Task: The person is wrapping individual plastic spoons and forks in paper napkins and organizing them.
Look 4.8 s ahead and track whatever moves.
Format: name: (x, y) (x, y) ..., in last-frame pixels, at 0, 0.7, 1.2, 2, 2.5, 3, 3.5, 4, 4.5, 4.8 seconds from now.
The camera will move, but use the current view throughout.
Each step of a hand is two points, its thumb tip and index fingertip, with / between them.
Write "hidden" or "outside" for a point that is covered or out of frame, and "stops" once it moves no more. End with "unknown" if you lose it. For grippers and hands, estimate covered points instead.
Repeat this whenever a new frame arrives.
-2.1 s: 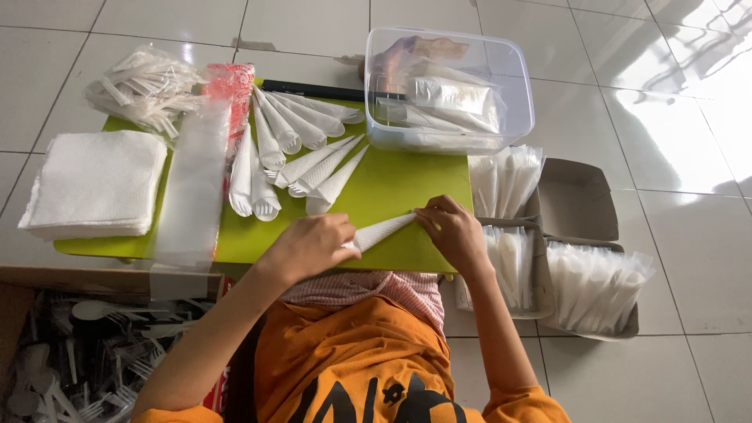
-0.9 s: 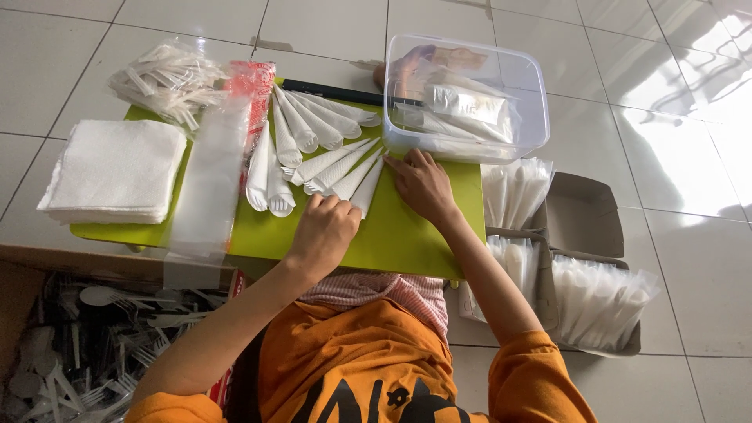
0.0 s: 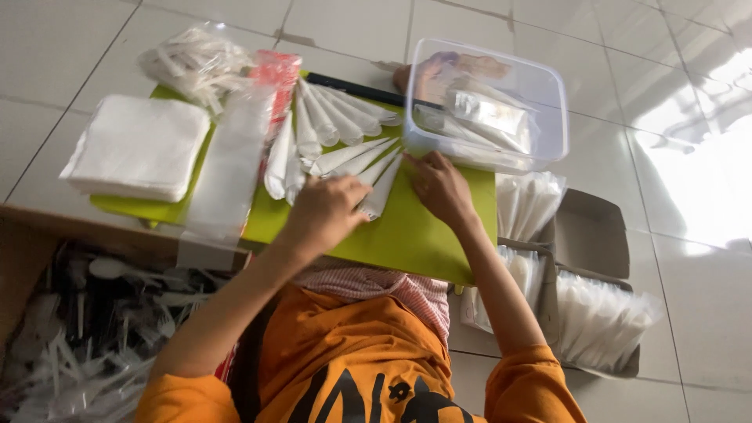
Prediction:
white plastic spoon: hidden hidden hidden (22, 351) (56, 328) (130, 327) (183, 330) (187, 326) (195, 322) (216, 334)
left hand: (363, 214)/(366, 190) (85, 317)/(82, 321) (100, 339)/(91, 336) (73, 317)/(73, 303) (110, 328)/(98, 329) (89, 350)/(96, 348) (85, 345)/(90, 347) (95, 343)/(92, 347) (139, 306)/(148, 299) (116, 300)/(115, 294)
right hand: (413, 178)/(404, 153) (149, 350)/(149, 349) (208, 317)/(222, 322) (121, 326)/(88, 309) (132, 308)/(116, 296) (183, 301)/(185, 303) (215, 307)/(231, 312) (220, 306)/(238, 313) (222, 308)/(235, 305) (200, 322)/(203, 291)

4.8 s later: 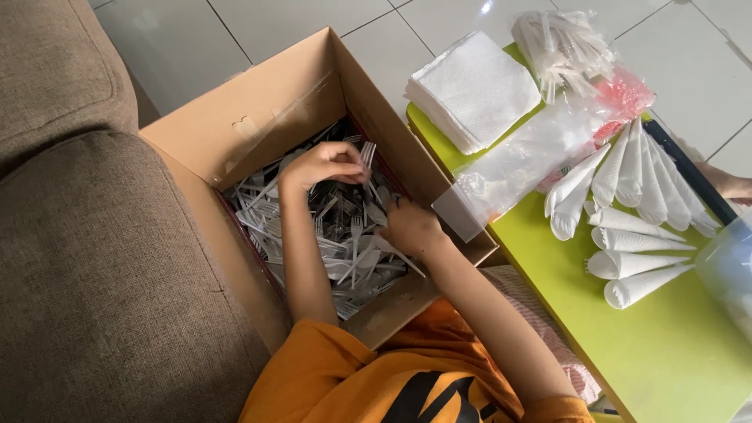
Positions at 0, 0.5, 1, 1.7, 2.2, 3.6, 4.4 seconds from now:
clear plastic fork: (368, 168) (370, 187) (362, 184) (377, 173) (365, 167) (372, 154) (382, 156)
clear plastic spoon: hidden hidden hidden (328, 139) (345, 146) (372, 136) (383, 142)
left hand: (359, 168)/(360, 163) (317, 176)/(315, 175) (318, 177)/(316, 179) (324, 182)/(320, 170) (381, 193)/(370, 174) (382, 179)/(380, 159) (391, 174)/(386, 150)
right hand: (382, 229)/(397, 209) (386, 197)/(395, 195) (385, 200)/(392, 197) (399, 199)/(396, 193) (381, 180)/(377, 173) (383, 185)/(389, 169) (382, 183)/(388, 171)

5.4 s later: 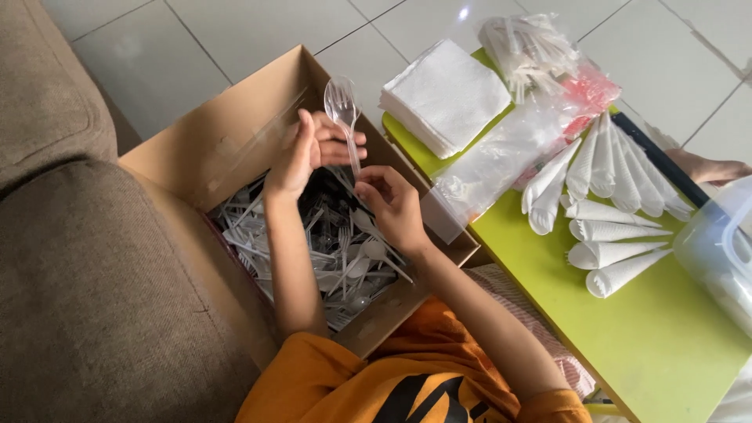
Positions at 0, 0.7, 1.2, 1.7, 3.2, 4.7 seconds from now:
clear plastic fork: (348, 127) (582, 157) (623, 182) outside (641, 362) (633, 349)
clear plastic spoon: (347, 122) (586, 154) (628, 179) outside (640, 359) (629, 346)
white paper napkin: (448, 93) (448, 93) (474, 96) (686, 398) (648, 331) (648, 331)
left hand: (298, 110)/(345, 129) (436, 141)/(442, 135) (485, 111)/(477, 116) (663, 372)/(720, 402) (612, 346)/(622, 351) (597, 322)/(609, 331)
right hand: (360, 184)/(358, 178) (516, 218)/(517, 208) (550, 234)/(552, 223) outside (681, 395)/(670, 378) (685, 408)/(680, 386)

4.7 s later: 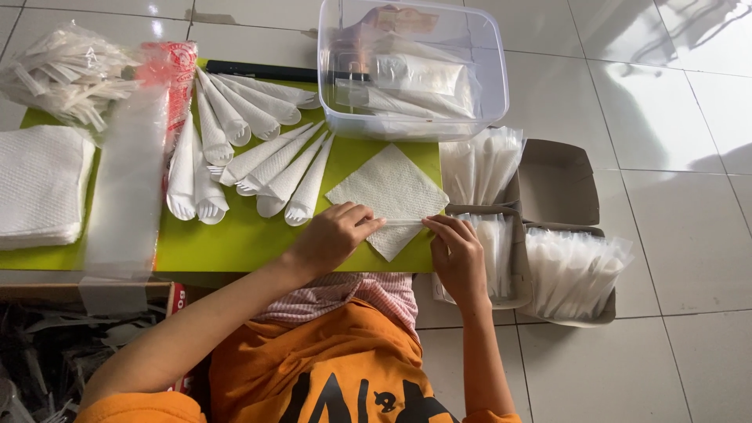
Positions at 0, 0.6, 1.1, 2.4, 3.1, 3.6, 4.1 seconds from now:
left hand: (366, 222)/(377, 221) (356, 224)/(368, 218) (353, 226)/(363, 224) (353, 233)/(367, 222) (354, 235)/(356, 230) (356, 242)/(358, 218) (342, 234)/(345, 228)
right hand: (439, 232)/(424, 221) (417, 236)/(425, 222) (412, 237)/(426, 223) (382, 234)/(388, 221) (400, 229)/(388, 226) (404, 232)/(391, 217) (416, 224)/(403, 216)

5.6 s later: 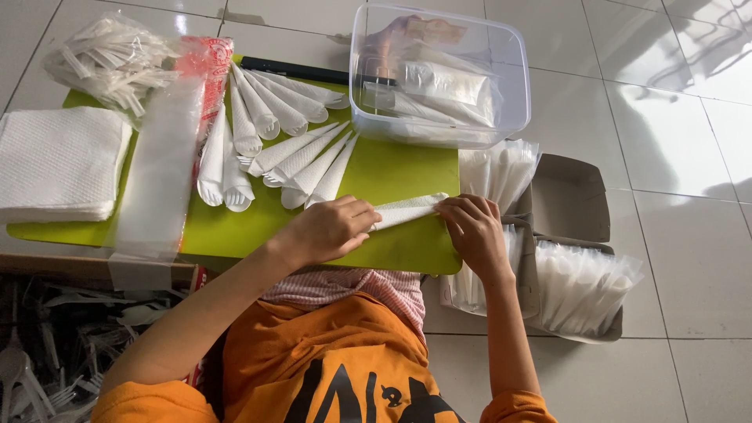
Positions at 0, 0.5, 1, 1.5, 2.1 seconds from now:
white paper napkin: (403, 211) (400, 231) (401, 226) (397, 232) (370, 200)
left hand: (364, 235)/(371, 221) (366, 226)/(372, 221) (366, 251)/(370, 237) (367, 244)/(377, 234) (366, 262)/(365, 240)
right hand: (441, 214)/(434, 207) (444, 213)/(437, 204) (443, 213)/(435, 203) (432, 217)/(422, 196) (383, 193)/(383, 168)

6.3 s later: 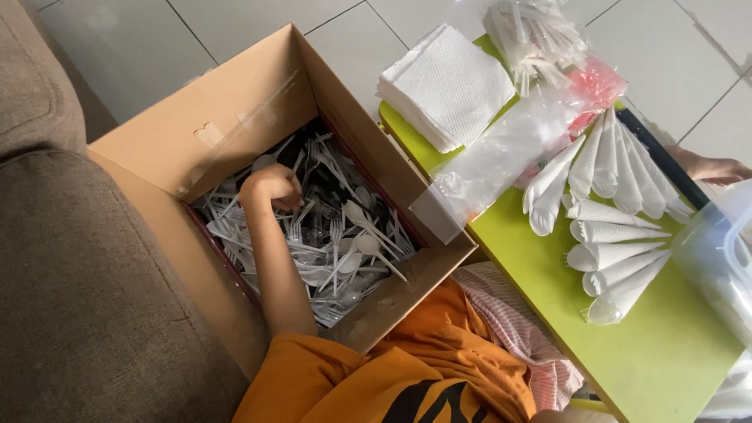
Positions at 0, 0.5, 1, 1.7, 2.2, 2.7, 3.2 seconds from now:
left hand: (297, 199)/(299, 196) (340, 167)/(331, 159) (319, 147)/(319, 149) (297, 186)/(286, 186) (315, 186)/(311, 182) (313, 236)/(299, 228) (290, 181)/(287, 180)

